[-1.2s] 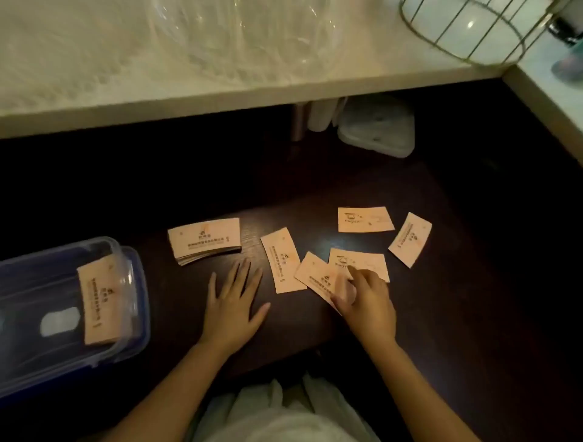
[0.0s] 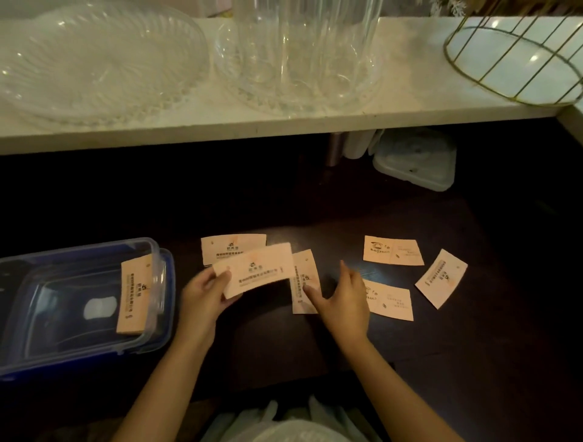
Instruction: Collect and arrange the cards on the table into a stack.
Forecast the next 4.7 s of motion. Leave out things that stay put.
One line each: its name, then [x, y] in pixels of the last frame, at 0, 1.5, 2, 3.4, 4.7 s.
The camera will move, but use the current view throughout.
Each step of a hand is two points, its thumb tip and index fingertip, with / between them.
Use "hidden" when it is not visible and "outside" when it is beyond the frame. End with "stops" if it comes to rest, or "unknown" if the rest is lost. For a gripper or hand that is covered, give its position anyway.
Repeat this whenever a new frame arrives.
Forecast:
pink printed card: [255, 269] [300, 258] hidden hidden hidden
pink printed card: [305, 282] [304, 273] [312, 261] hidden hidden
pink printed card: [386, 300] [379, 298] [392, 268] [307, 268] hidden
pink printed card: [393, 251] [393, 251] [393, 251] [390, 228] [314, 267]
pink printed card: [442, 278] [442, 278] [442, 278] [442, 278] [431, 260]
left hand: [228, 272]/[229, 263] [286, 272]/[284, 262] [299, 267]/[300, 262] [286, 274]/[285, 267] [296, 270]/[293, 262]
right hand: [305, 286]/[342, 260] [398, 318]/[392, 287] [419, 273]/[414, 262] [415, 238]/[410, 227] [414, 274]/[450, 276]

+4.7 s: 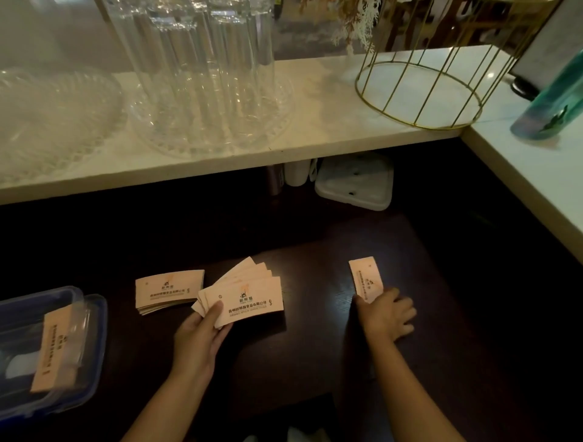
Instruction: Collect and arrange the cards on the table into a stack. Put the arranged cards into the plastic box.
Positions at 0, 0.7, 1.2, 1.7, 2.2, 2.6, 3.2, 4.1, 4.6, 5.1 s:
pink printed card: [367, 281] [209, 307] [160, 298] hidden hidden hidden hidden hidden hidden hidden
stack of pink cards: [169, 290] [169, 290] [169, 290] [183, 289] [198, 304] [200, 295] [222, 308] [203, 299] [184, 309] [81, 334]
left hand: [221, 306]/[219, 298] [196, 309]/[196, 300] [151, 301]/[154, 295] [152, 288]/[137, 282] [168, 302]/[157, 286] [180, 310]/[161, 276] [188, 310]/[181, 293] [182, 290]/[178, 281] [156, 306]/[153, 297] [39, 340]/[19, 325]
right hand: [354, 297]/[389, 295] [240, 317]/[243, 271] [193, 287]/[203, 276] [192, 279]/[203, 278] [205, 304]/[209, 270] [227, 299]/[197, 264] [240, 315]/[234, 280] [204, 311]/[215, 295] [174, 301]/[176, 295] [60, 328]/[70, 322]

